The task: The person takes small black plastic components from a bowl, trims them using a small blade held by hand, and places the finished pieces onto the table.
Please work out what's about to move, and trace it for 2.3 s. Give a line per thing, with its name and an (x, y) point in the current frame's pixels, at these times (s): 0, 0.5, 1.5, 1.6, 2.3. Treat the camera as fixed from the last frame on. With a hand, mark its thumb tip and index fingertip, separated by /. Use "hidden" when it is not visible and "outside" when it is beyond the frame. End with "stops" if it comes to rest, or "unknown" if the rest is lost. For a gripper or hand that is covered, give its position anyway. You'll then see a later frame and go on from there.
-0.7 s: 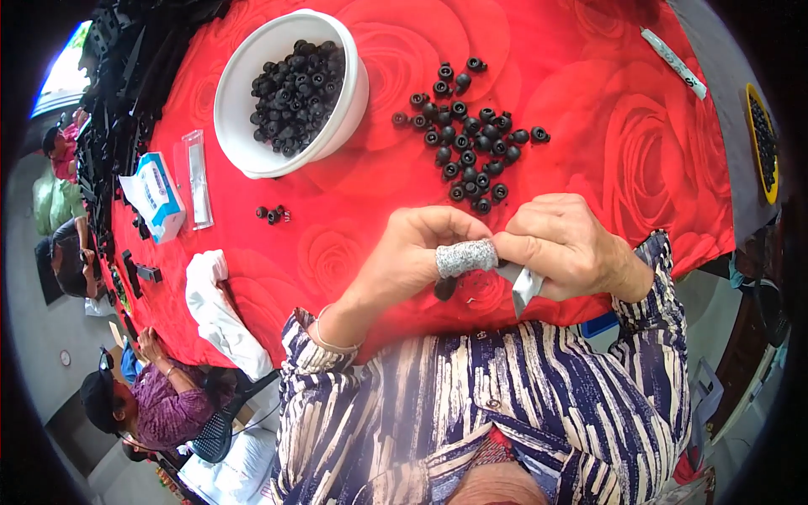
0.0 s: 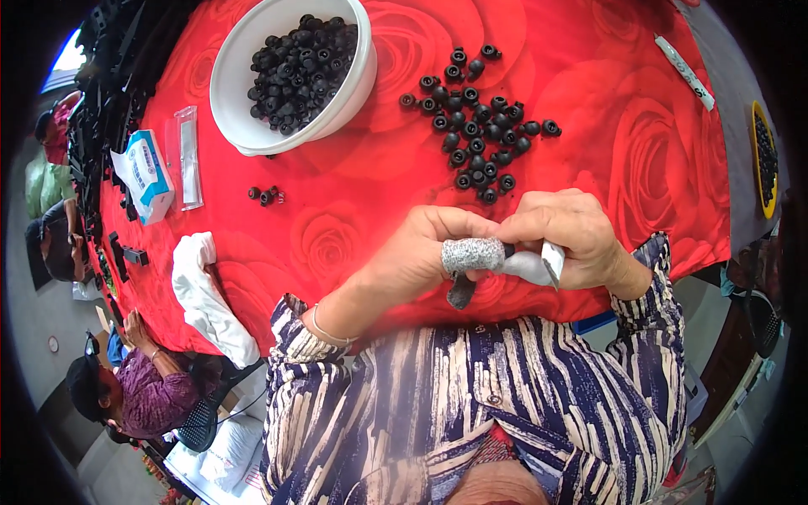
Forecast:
small metal trimming blade: (552, 263) (552, 290) (502, 217) (501, 217) (520, 265)
small black plastic component: (508, 250) (503, 245) (493, 235) (492, 235) (462, 206)
left hand: (485, 247)/(502, 239) (490, 253)/(509, 237) (482, 245)/(494, 217) (481, 244)/(494, 218) (447, 214)/(473, 201)
right hand: (507, 273)/(497, 233) (505, 264)/(507, 233) (514, 226)/(505, 198) (515, 226)/(505, 198) (520, 274)/(512, 247)

